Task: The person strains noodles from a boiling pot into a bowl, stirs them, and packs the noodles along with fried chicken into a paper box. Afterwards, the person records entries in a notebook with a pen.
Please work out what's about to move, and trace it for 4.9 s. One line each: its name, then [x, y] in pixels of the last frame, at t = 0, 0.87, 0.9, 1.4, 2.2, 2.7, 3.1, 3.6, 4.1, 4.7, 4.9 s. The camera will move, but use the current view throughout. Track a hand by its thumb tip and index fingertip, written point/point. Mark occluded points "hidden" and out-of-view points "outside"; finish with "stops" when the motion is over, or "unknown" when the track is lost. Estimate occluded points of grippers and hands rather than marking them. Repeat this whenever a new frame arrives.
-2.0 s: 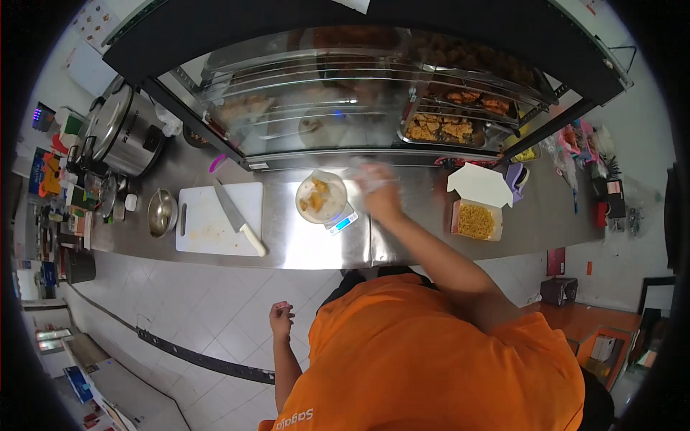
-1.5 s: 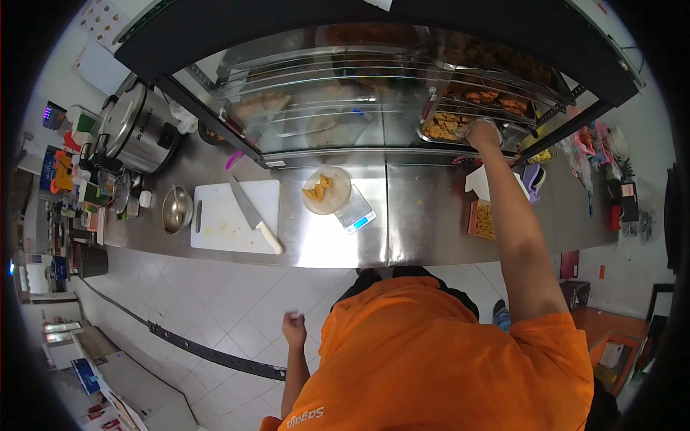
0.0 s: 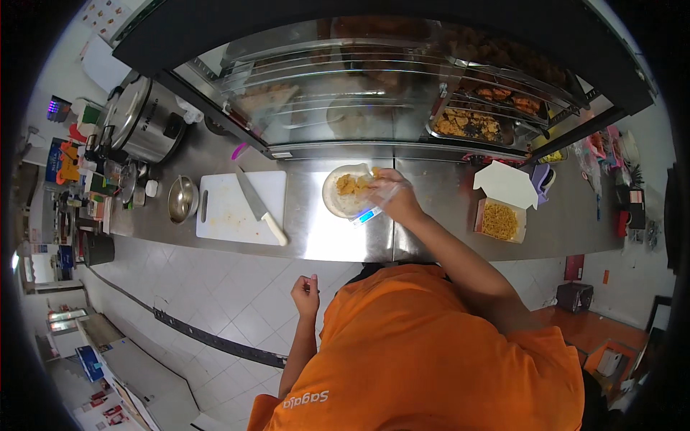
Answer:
clear plastic measuring jug: [348, 192] [348, 192] [348, 192] [348, 192] [517, 222] [546, 220] [406, 202] [443, 217] stops
handful of fried chicken pieces: [361, 183] [351, 189] [351, 189] [351, 189] [506, 219] [509, 214] [573, 233] stops
left hand: [313, 273]/[313, 284] [331, 307]/[336, 312] [331, 313]/[335, 316] [305, 283]/[307, 283] [321, 257]/[322, 257] [339, 240]/[339, 239] [355, 243]/[356, 241] [383, 240]/[384, 237] [401, 215]/[395, 214] [368, 203]/[358, 185] [371, 196]/[368, 191]
right hand: [372, 190]/[373, 181] [388, 179]/[389, 175] [381, 182]/[380, 176] [399, 187]/[404, 185] [517, 240]/[513, 236] [532, 232]/[543, 235] [417, 206]/[411, 205] [402, 242]/[388, 242] [429, 237]/[437, 218] [406, 219]/[415, 199] [418, 223]/[427, 204]

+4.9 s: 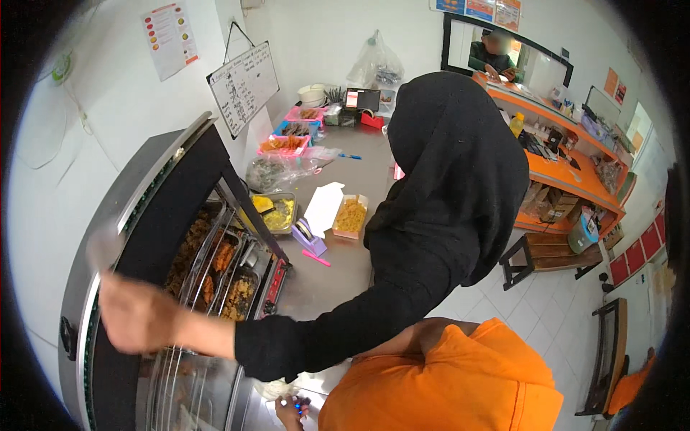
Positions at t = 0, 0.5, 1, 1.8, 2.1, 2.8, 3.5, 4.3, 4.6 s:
sliding glass door of the food warmer: [192, 393] [192, 393] [192, 393] [192, 381] [189, 356] [196, 311] hidden hidden hidden
left hand: [287, 391]/[283, 390] [294, 383]/[300, 383] [259, 371]/[261, 375] [242, 331]/[206, 327] [253, 297]/[226, 288] [257, 265]/[231, 251] [291, 233]/[276, 220] [500, 373]/[497, 360] [549, 350]/[547, 342]
right hand: [319, 360]/[306, 348] [325, 362]/[323, 360] [343, 334]/[344, 327] [416, 335]/[390, 319] [622, 284]/[577, 347] [635, 266]/[615, 311] unknown

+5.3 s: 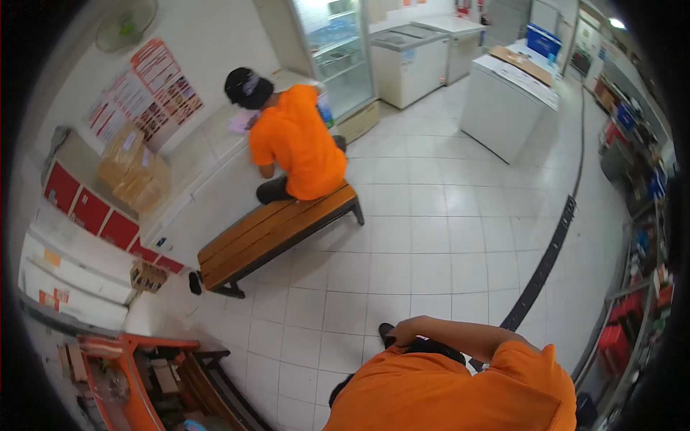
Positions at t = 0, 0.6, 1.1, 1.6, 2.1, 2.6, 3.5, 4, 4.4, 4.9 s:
left hand: [326, 400]/[329, 398] [269, 385]/[289, 388] [229, 339]/[243, 347] [208, 300]/[217, 310] [197, 273]/[198, 283] [221, 161]/[214, 152] [221, 161]/[214, 153] [221, 161]/[214, 153] [219, 158]/[213, 151] [224, 120]/[220, 120]
right hand: [394, 348]/[398, 338] [317, 303]/[332, 302] [266, 265]/[275, 264] [254, 258]/[264, 256] [245, 262]/[249, 271] [261, 251]/[268, 253] [287, 238]/[303, 234] [277, 191]/[278, 184] [277, 165]/[270, 160] [299, 226]/[312, 223]

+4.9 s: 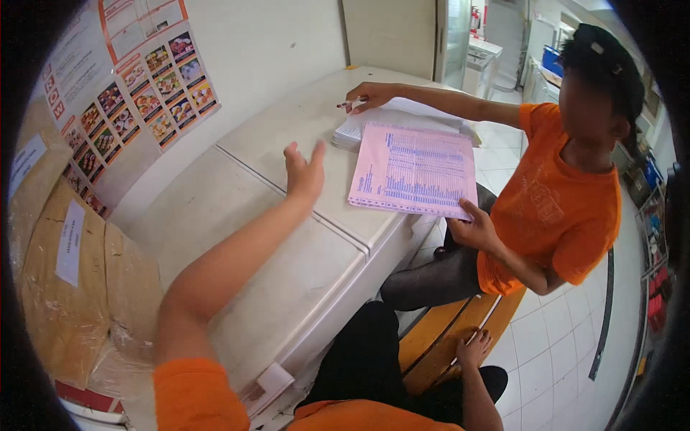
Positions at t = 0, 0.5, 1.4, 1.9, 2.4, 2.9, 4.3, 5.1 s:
open ledger notebook: [397, 119] [397, 119] [319, 195] [291, 233] [296, 237] [288, 253] [281, 285] [277, 289]
bunch of loose white and orange papers: [471, 135] [471, 135] [426, 205] [387, 256] [416, 269] [436, 134] [326, 153] [326, 153]
left hand: [324, 143]/[294, 143] [351, 122]/[335, 119] [250, 183]/[260, 165] [217, 207]/[228, 191] [280, 177]/[267, 164] [289, 168]/[271, 172] [269, 204]/[275, 188] [294, 212]/[294, 192]
right hand: [462, 338]/[481, 328] [490, 367]/[506, 356] [485, 351]/[499, 339] [446, 258]/[451, 258] [438, 274]/[439, 270] [473, 143]/[485, 133] [432, 267]/[428, 264] [403, 293]/[402, 289]

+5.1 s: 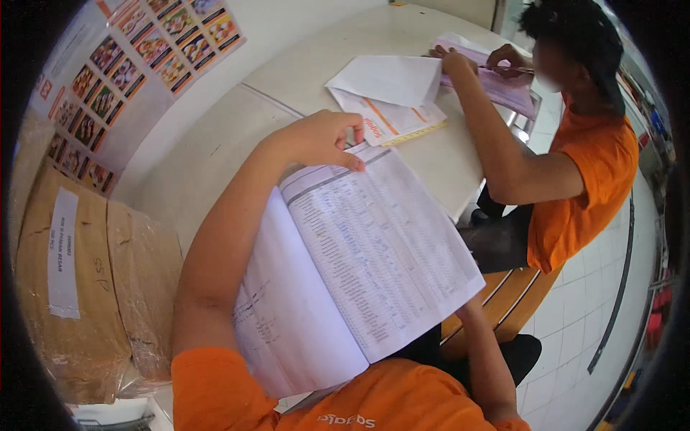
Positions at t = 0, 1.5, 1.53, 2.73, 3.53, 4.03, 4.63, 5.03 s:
blue ballpoint pen: hidden [398, 163] [396, 163] [393, 163] [393, 165] [394, 164] [395, 161] [396, 146]
left hand: [349, 166]/[350, 141] [321, 204]/[313, 182] [320, 204]/[313, 183] [329, 198]/[316, 170] [330, 197]/[315, 171] [330, 198]/[316, 171] [328, 197]/[314, 170] [331, 198]/[318, 176]
right hand: [456, 261]/[454, 256] [353, 166]/[358, 166] [350, 168]/[358, 168] [344, 176]/[363, 182] [345, 179]/[362, 185] [346, 178]/[365, 186] [347, 172]/[363, 180] [351, 149]/[370, 161]

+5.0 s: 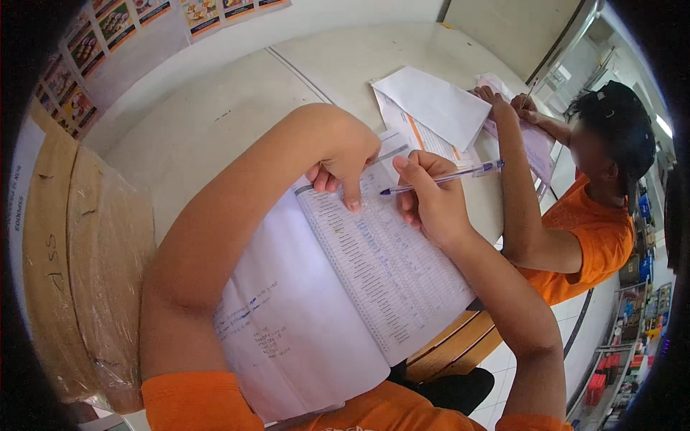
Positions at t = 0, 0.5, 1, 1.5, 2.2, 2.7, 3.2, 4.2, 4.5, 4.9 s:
blue ballpoint pen: [442, 178] [426, 200] [418, 213] [429, 204] [416, 200] [409, 200] [407, 201] [445, 200] [436, 217] [442, 208]
left hand: [350, 206]/[338, 177] [341, 204]/[338, 168] [344, 202]/[339, 166] [348, 205]/[340, 170] [340, 203]/[338, 167] [336, 199]/[337, 167] [336, 198]/[337, 166] [341, 221]/[331, 181] [343, 228]/[333, 186] [342, 231]/[330, 187]
right hand: [393, 164]/[409, 184] [365, 201]/[386, 199] [365, 205]/[389, 210] [373, 195]/[394, 202] [366, 197]/[390, 206] [364, 197]/[391, 206] [362, 197]/[387, 206] [388, 187]/[411, 198] [376, 216]/[399, 221] [388, 197]/[411, 207]

